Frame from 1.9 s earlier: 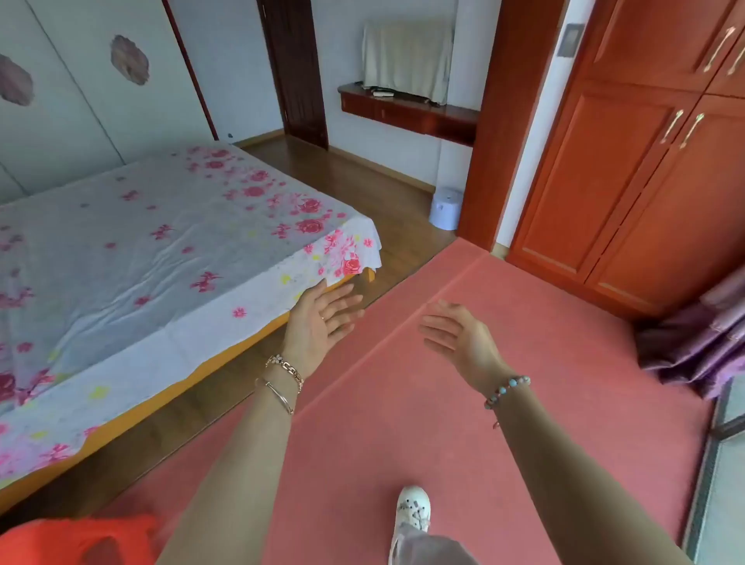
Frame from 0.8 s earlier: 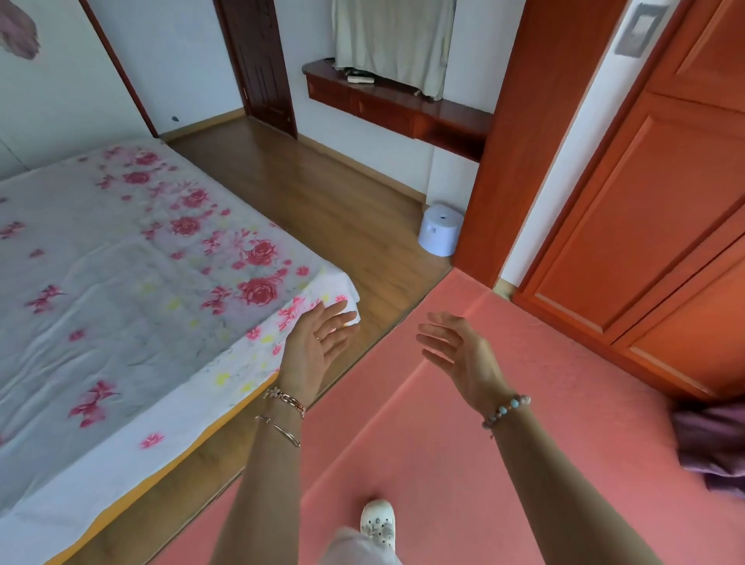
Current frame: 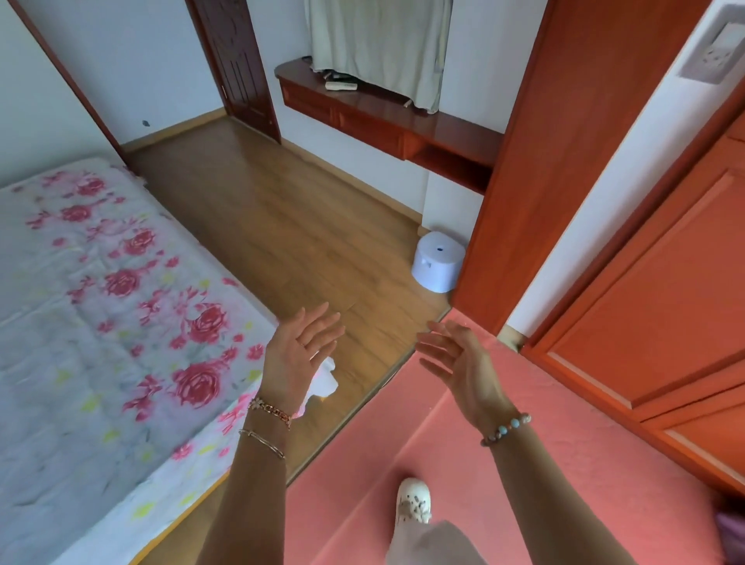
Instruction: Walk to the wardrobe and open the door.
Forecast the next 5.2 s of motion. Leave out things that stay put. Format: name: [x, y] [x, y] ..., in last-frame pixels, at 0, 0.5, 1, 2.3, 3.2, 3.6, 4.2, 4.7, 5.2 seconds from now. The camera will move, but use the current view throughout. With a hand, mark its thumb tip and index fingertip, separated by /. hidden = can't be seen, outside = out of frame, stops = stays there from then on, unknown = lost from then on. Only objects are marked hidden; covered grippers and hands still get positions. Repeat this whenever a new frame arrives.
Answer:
left hand: [308, 312]/[332, 307] [331, 233]/[352, 227] [310, 149]/[324, 147] [254, 76]/[262, 74] [181, 52]/[189, 53] [163, 35]/[170, 39] [134, 31]/[140, 36] [94, 29]/[101, 32] [71, 31]/[79, 34]
right hand: [445, 328]/[424, 327] [436, 229]/[420, 234] [382, 129]/[370, 143] [300, 55]/[295, 70] [224, 39]/[219, 46] [203, 27]/[199, 34] [172, 28]/[168, 35] [131, 23]/[128, 30] [105, 20]/[102, 28]

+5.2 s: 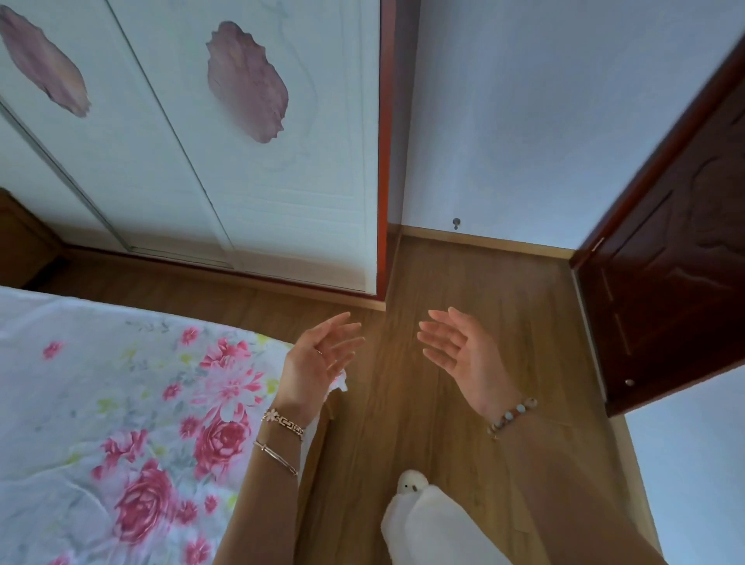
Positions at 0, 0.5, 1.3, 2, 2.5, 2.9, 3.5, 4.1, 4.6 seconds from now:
left hand: [331, 324]/[352, 320] [314, 222]/[330, 219] [236, 140]/[246, 141] [181, 123]/[187, 123] [92, 129]/[100, 129] [38, 127]/[48, 127] outside outside [28, 52]/[46, 55]
right hand: [448, 313]/[428, 317] [397, 200]/[384, 210] [290, 120]/[282, 130] [221, 102]/[216, 114] [134, 111]/[130, 123] [83, 101]/[80, 116] [31, 92]/[26, 100] [36, 71]/[31, 79] [72, 56]/[66, 61]

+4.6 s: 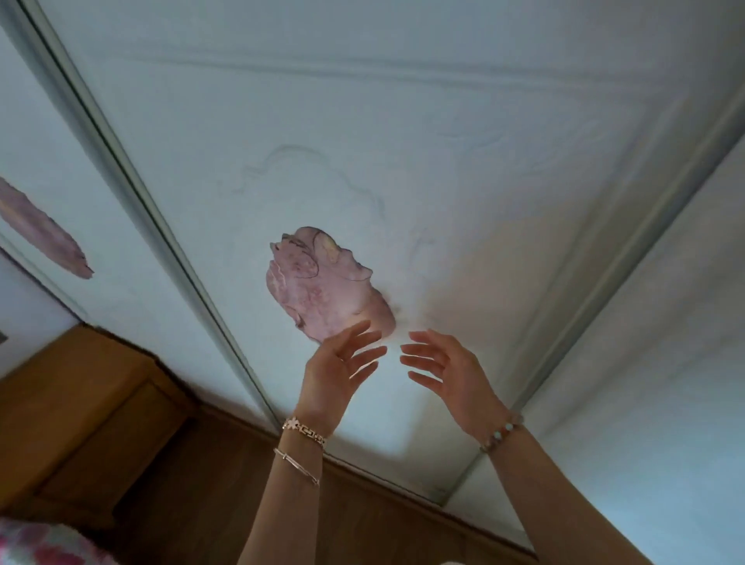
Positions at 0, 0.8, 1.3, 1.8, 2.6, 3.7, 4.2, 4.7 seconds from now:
white sliding wardrobe door with pink decal: [332, 239] [332, 239] [335, 201] [294, 200] [266, 189] [223, 202] [206, 198] [178, 172]
left hand: [351, 334]/[371, 326] [438, 234]/[382, 178] [456, 222]/[393, 167] [401, 216]/[342, 170] [525, 241]/[463, 200] [373, 220]/[320, 194] [329, 214]/[280, 193] [257, 200]/[218, 181]
right hand: [428, 333]/[408, 338] [489, 257]/[538, 203] [481, 256]/[556, 182] [449, 252]/[479, 173] [518, 138]/[535, 99] [360, 123]/[352, 135] [310, 116]/[306, 131] [229, 113]/[232, 121]

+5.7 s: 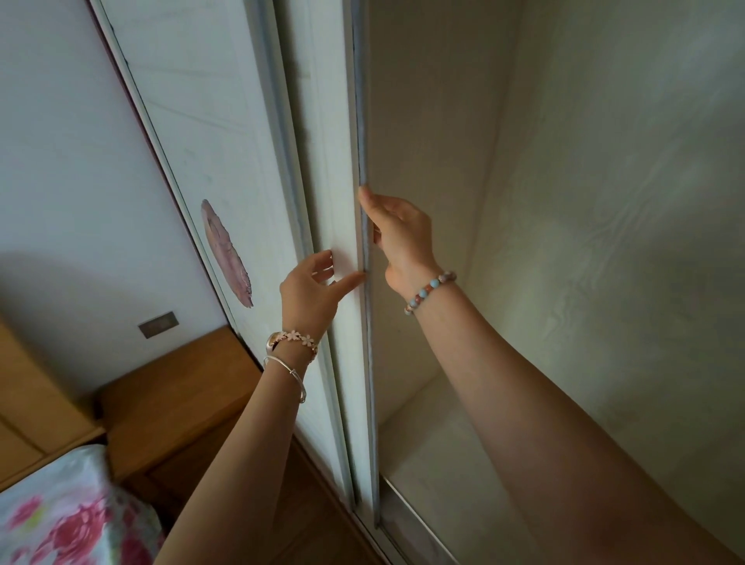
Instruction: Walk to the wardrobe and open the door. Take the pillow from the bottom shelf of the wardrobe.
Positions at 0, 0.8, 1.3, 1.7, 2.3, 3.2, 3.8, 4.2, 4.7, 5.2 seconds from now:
white sliding wardrobe door with pink decal: [335, 221] [323, 227] [327, 251] stops
left hand: [363, 272]/[331, 251] [325, 249]/[322, 274] [265, 232]/[289, 235] [225, 316]/[260, 301] [208, 535]/[253, 500] outside/[314, 551] outside/[337, 550] [371, 545]/[386, 534] [415, 540]/[430, 536] [426, 549]/[440, 547]
right hand: [359, 190]/[363, 202] [319, 175]/[323, 185] [355, 207]/[352, 209] [376, 280]/[352, 283] [369, 461]/[346, 456] [360, 541]/[349, 529] [375, 547]/[364, 537] [411, 547]/[403, 536] [452, 550]/[449, 542] [455, 552]/[456, 544]

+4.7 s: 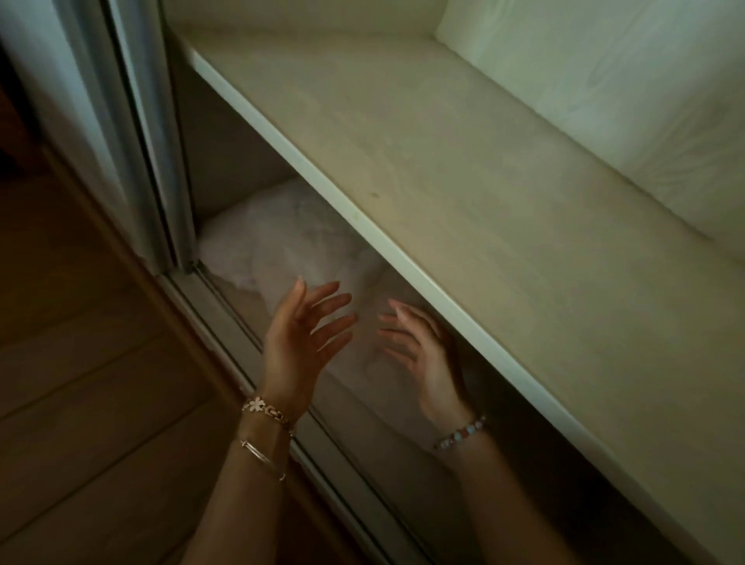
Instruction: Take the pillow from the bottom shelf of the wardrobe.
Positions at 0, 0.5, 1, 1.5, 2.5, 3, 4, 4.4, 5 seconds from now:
white fluffy pillow: [349, 309] [349, 309] [349, 309] [361, 323] [331, 370] [314, 377] [318, 382] [290, 386] [182, 398]
left hand: [303, 282]/[341, 286] [325, 317]/[356, 321] [337, 336]/[339, 337] [359, 358]/[352, 358] [302, 344]/[256, 341] [287, 370]/[258, 340] [318, 367]/[264, 330] [272, 345]/[229, 296] [180, 328]/[146, 266]
right hand: [393, 313]/[387, 300] [386, 333]/[390, 319] [378, 336]/[386, 320] [368, 352]/[378, 324] [353, 345]/[405, 317] [365, 326]/[398, 347] [354, 341]/[375, 319] [342, 314]/[381, 288] [272, 350]/[321, 321]

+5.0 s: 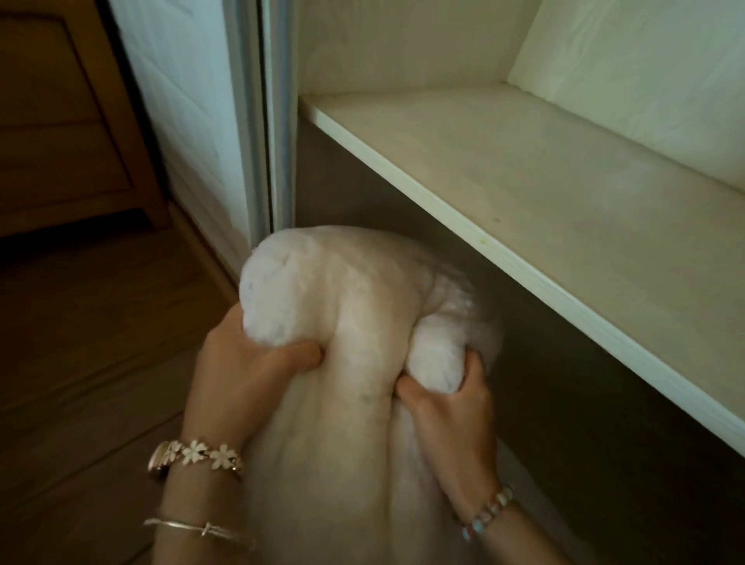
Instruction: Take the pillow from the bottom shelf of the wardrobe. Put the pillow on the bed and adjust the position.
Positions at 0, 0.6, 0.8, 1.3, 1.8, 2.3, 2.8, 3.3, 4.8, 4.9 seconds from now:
white fluffy pillow: [361, 408] [325, 402] [292, 403] hidden hidden hidden hidden hidden hidden hidden
left hand: [319, 350]/[284, 295] [265, 324]/[229, 299] [217, 262]/[182, 259] unknown
right hand: [391, 376]/[435, 348] [365, 356]/[418, 318] [353, 311]/[422, 265] unknown

